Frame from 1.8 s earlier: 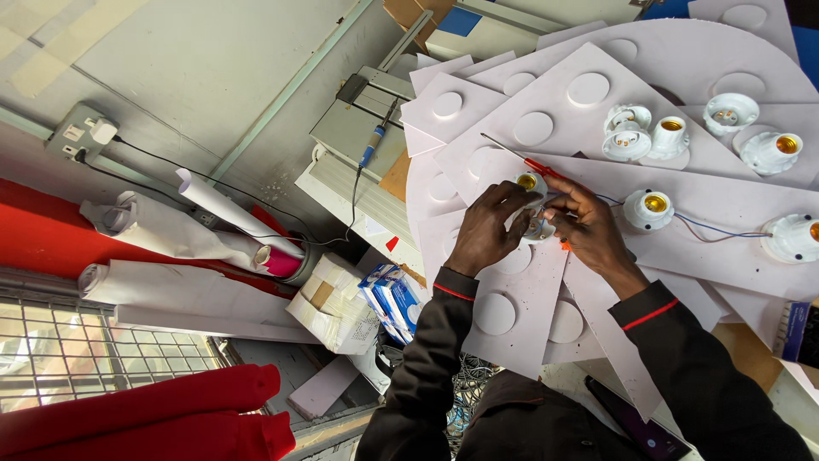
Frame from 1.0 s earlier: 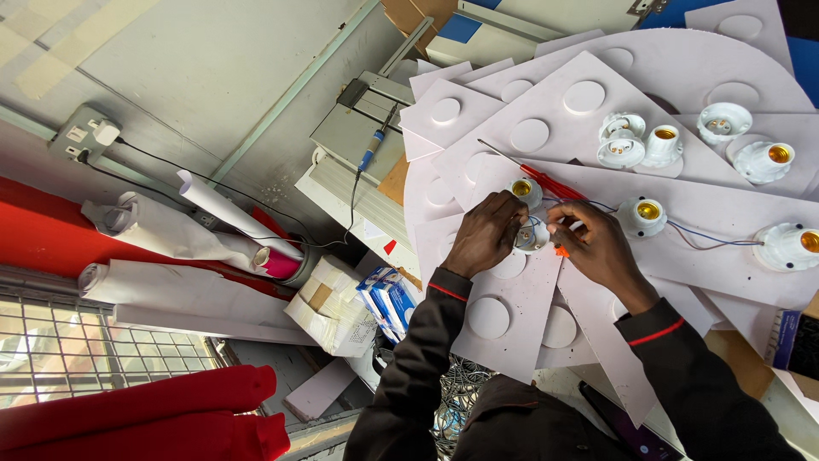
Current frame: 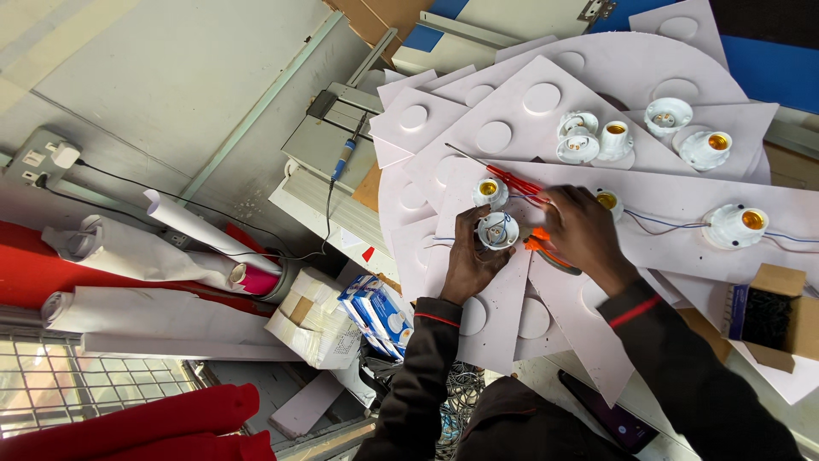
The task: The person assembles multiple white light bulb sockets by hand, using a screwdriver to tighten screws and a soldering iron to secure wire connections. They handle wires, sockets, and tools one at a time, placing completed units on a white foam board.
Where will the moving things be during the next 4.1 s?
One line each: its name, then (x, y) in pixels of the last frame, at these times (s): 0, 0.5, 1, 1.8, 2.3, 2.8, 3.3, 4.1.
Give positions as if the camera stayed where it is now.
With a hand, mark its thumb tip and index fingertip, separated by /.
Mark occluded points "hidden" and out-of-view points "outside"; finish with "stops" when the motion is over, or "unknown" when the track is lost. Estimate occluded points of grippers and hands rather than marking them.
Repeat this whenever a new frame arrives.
red-handled screwdriver: (498, 172) (514, 153) (590, 177) (518, 185) (483, 181) (466, 192) (484, 185) (502, 173)
thin blue and brown wires: (499, 225) (507, 227) (509, 194) stops
right hand: (546, 206)/(541, 197) (538, 169)/(545, 157) (642, 134)/(643, 130) (526, 171)/(536, 159) (479, 187)/(495, 129) (477, 186)/(469, 172) (522, 166)/(506, 145) (552, 140)/(548, 120)

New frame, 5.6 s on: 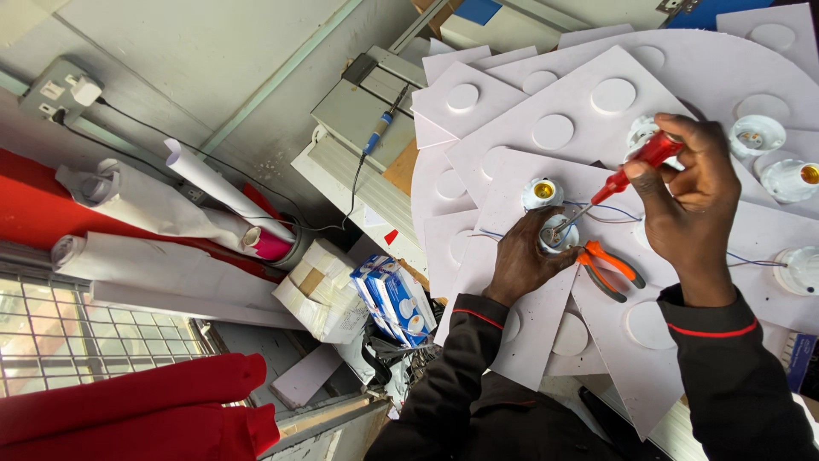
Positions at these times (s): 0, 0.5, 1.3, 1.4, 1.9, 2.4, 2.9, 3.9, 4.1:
red-handled screwdriver: (613, 187) (625, 193) (627, 194) (628, 194) (612, 190) (616, 187) (598, 195) (587, 186) (593, 188)
left hand: (578, 253)/(561, 211) (576, 252)/(562, 211) (577, 250)/(561, 211) (577, 251)/(562, 211) (581, 248)/(556, 197) (577, 250)/(554, 199) (565, 260)/(558, 211) (557, 258)/(558, 212) (556, 257)/(556, 208)
right hand: (630, 161)/(660, 122) (662, 168)/(695, 126) (663, 172)/(693, 134) (664, 173)/(697, 135) (653, 156)/(657, 136) (673, 149)/(671, 128) (635, 182)/(636, 153) (628, 146)/(612, 134) (614, 164)/(618, 136)

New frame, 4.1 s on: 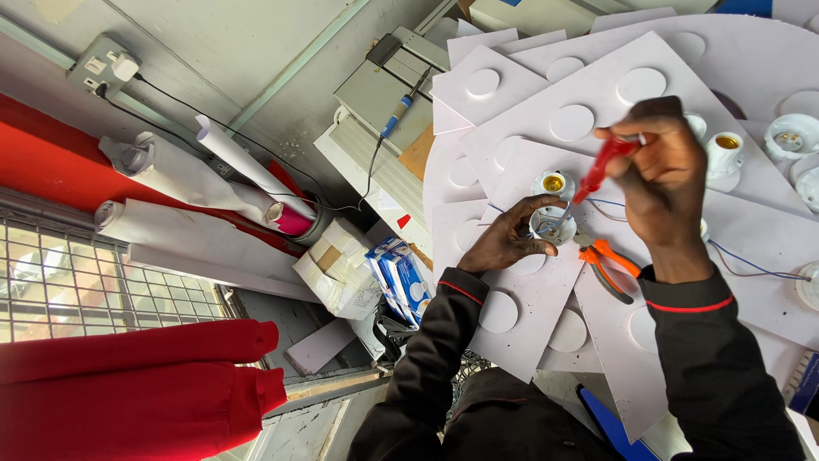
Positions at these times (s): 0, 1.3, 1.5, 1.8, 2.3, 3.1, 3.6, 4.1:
red-handled screwdriver: (590, 183) (589, 183) (604, 188) hidden hidden (591, 214) stops
thin blue and brown wires: (607, 207) (607, 207) (607, 207) (607, 207) (557, 218) (561, 216) (558, 211) (560, 206)
left hand: (556, 252)/(561, 202) (558, 256)/(565, 206) (558, 258)/(563, 201) (558, 256)/(557, 201) (561, 250)/(541, 194) (564, 242)/(545, 201) (563, 240)/(548, 199) (557, 211)/(558, 207)
right hand: (611, 160)/(619, 131) (625, 158)/(621, 137) (663, 146)/(660, 127) (619, 183)/(617, 187) (557, 223)/(560, 213) (575, 241)/(585, 235) (573, 232)/(577, 233) (565, 215)/(567, 219)

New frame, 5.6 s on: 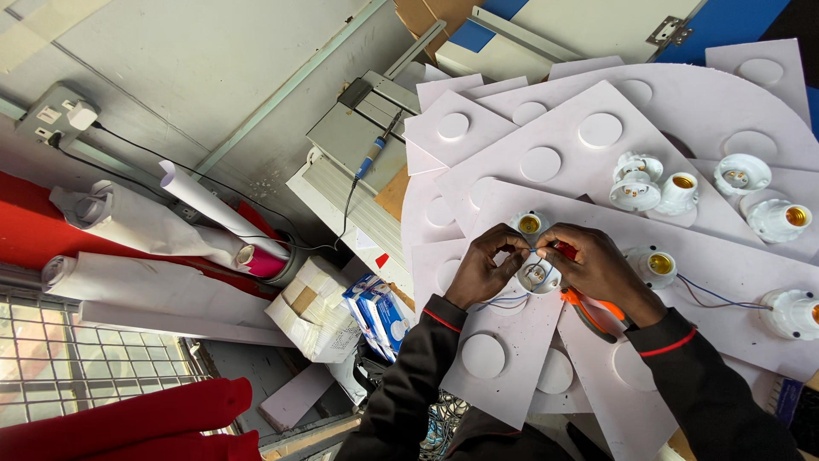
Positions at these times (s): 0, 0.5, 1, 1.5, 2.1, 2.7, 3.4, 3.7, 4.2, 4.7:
thin blue and brown wires: (534, 251) (535, 259) (546, 262) (540, 260) (542, 264) (540, 262) (538, 265) stops
left hand: (526, 252)/(530, 248) (521, 261)/(529, 264) (548, 307)/(539, 250) (535, 289)/(530, 251) (532, 290)/(528, 249) (534, 287)/(530, 249) (532, 287)/(529, 249) (539, 298)/(528, 244) stops
right hand: (542, 255)/(537, 254) (543, 259)/(538, 259) (554, 258)/(548, 255) (577, 271)/(550, 270) (563, 274)/(547, 272) (554, 275)/(561, 275) (552, 273)/(566, 268) (556, 274)/(569, 273) (553, 270)/(548, 272) (551, 266)/(557, 274)

